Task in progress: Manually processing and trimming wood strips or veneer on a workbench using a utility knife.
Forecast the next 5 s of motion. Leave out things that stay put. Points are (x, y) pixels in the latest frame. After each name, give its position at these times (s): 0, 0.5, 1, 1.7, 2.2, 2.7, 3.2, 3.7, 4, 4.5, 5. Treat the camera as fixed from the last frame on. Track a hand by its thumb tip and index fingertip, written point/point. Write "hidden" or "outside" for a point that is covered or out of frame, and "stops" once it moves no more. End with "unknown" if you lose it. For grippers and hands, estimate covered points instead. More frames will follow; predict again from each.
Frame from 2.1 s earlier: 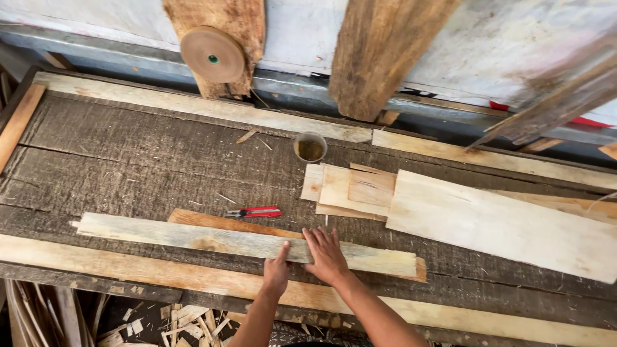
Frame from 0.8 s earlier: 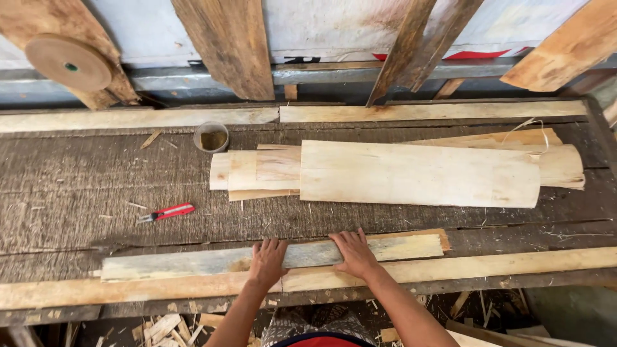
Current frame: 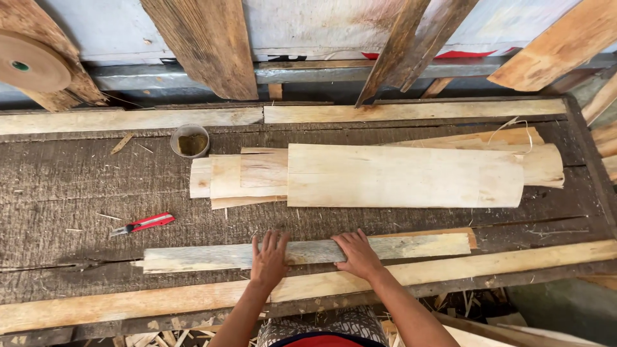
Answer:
narrow grey-stained veneer strip: (308, 252) (349, 250) (403, 241) (429, 240) (440, 235) stops
narrow orange-brown veneer strip: (415, 233) (438, 227) (580, 219) (460, 228) (461, 227) hidden hidden hidden hidden hidden hidden
wide pale veneer sheet: (405, 176) (405, 176) (405, 176) (405, 176) (402, 183) (384, 194) (350, 198) (335, 205) (334, 207) (326, 208) (261, 204)
left hand: (289, 271)/(286, 231) (343, 263)/(337, 237) (391, 260)/(384, 226) (394, 249)/(380, 227) (383, 235)/(376, 226) (359, 217)/(350, 206) (302, 235)/(304, 244) (278, 239)/(282, 243) (276, 240)/(280, 244) (265, 241)/(271, 244) (212, 241)/(217, 242)
right hand: (337, 266)/(334, 238) (379, 260)/(374, 228) (417, 255)/(412, 228) (417, 211)/(416, 210) (416, 206)/(410, 208) (407, 211)/(398, 211) (377, 219)/(368, 218) (361, 229)/(357, 233) (361, 228)/(359, 233) (352, 229)/(347, 232) (290, 229)/(286, 231)

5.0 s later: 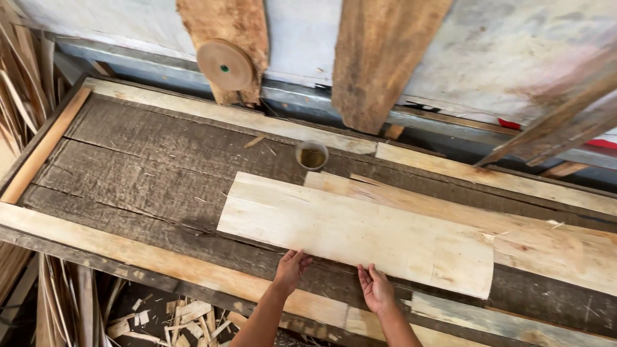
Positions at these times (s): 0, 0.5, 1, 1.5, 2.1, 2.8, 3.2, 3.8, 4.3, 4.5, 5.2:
wide pale veneer sheet: (353, 231) (310, 214) (325, 206) (313, 201) (313, 201) (313, 201) (313, 201) (318, 204) (320, 214) (316, 213) (317, 222)
red utility knife: (253, 212) (253, 212) (253, 212) (259, 213) (276, 250) (292, 260) (271, 242) (229, 208) (221, 205) (223, 205) (225, 209)
left hand: (301, 249)/(304, 251) (267, 232)/(272, 232) (258, 238)/(261, 225) (253, 228)/(257, 218) (263, 256)/(270, 249) (278, 249)/(273, 238) (234, 214)/(228, 208) (211, 175)/(203, 164) (211, 181)/(213, 186) (208, 187)/(209, 188) (208, 188)/(210, 192)
right hand: (373, 264)/(368, 265) (329, 247)/(323, 249) (332, 237)/(326, 237) (304, 250)/(299, 250) (288, 259)/(291, 244) (299, 270)/(304, 263) (275, 251)/(281, 248) (234, 218)/(239, 222) (225, 215)/(230, 217) (225, 213)/(232, 218) (230, 219)/(236, 220)

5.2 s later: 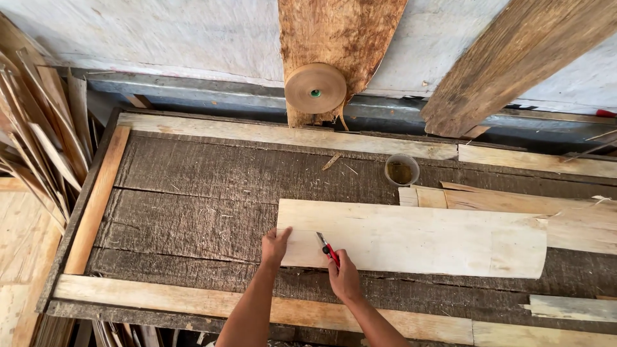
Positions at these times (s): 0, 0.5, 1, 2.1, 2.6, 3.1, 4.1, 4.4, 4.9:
wide pale veneer sheet: (411, 239) (398, 241) (320, 243) (289, 245) (290, 244) (281, 239) (262, 225) stops
red utility knife: (329, 251) (351, 218) (297, 200) (292, 212) (293, 210) (296, 202) (341, 165) (345, 163) (311, 193)
small piece of brown paper tape: (332, 161) (332, 161) (332, 161) (332, 161) (332, 161) (332, 161) hidden hidden (296, 178)
left hand: (291, 228)/(289, 231) (282, 235)/(279, 236) (239, 229)/(218, 214) (258, 276)/(246, 233) (259, 277)/(245, 234) (251, 268)/(239, 226) (250, 232)/(231, 204) (251, 232)/(232, 204) (285, 191)/(285, 190)
right hand: (330, 259)/(334, 257) (349, 226)/(355, 217) (297, 212)/(299, 213) (293, 223)/(299, 208) (292, 219)/(300, 209) (292, 211)/(301, 205) (330, 167)/(340, 169) (333, 170)/(342, 171) (299, 192)/(304, 191)

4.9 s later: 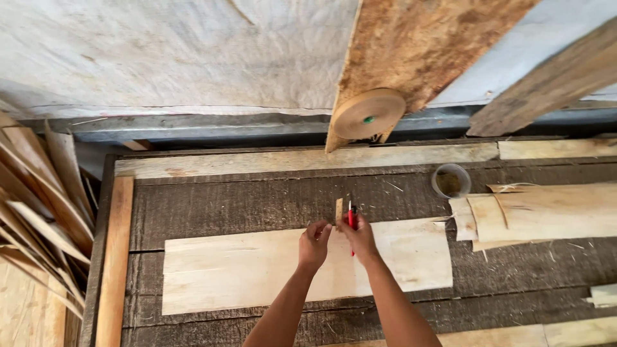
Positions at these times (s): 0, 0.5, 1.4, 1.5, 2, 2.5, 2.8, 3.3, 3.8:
red utility knife: (352, 220) (406, 216) (357, 240) (338, 259) (300, 325) (304, 291) (308, 278) (297, 284) (308, 314)
clear plastic cup with brown sponge: (450, 181) (450, 181) (342, 222) (319, 247) (271, 336) (267, 338) stops
small piece of brown paper tape: (339, 211) (345, 232) (312, 272) (305, 295) (247, 330) (241, 336) stops
left hand: (329, 227)/(326, 223) (343, 233)/(346, 237) (304, 276)/(304, 274) (296, 293)/(296, 292) (248, 321)/(246, 320) (239, 310)/(239, 304) (247, 309)/(237, 280) (256, 308)/(231, 272) (257, 304)/(234, 269)
right hand: (339, 222)/(343, 218) (397, 213)/(398, 205) (349, 242)/(348, 241) (332, 262)/(333, 259) (295, 335)/(294, 324) (297, 301)/(301, 297) (311, 289)/(314, 275) (301, 294)/(302, 278) (309, 321)/(309, 310)

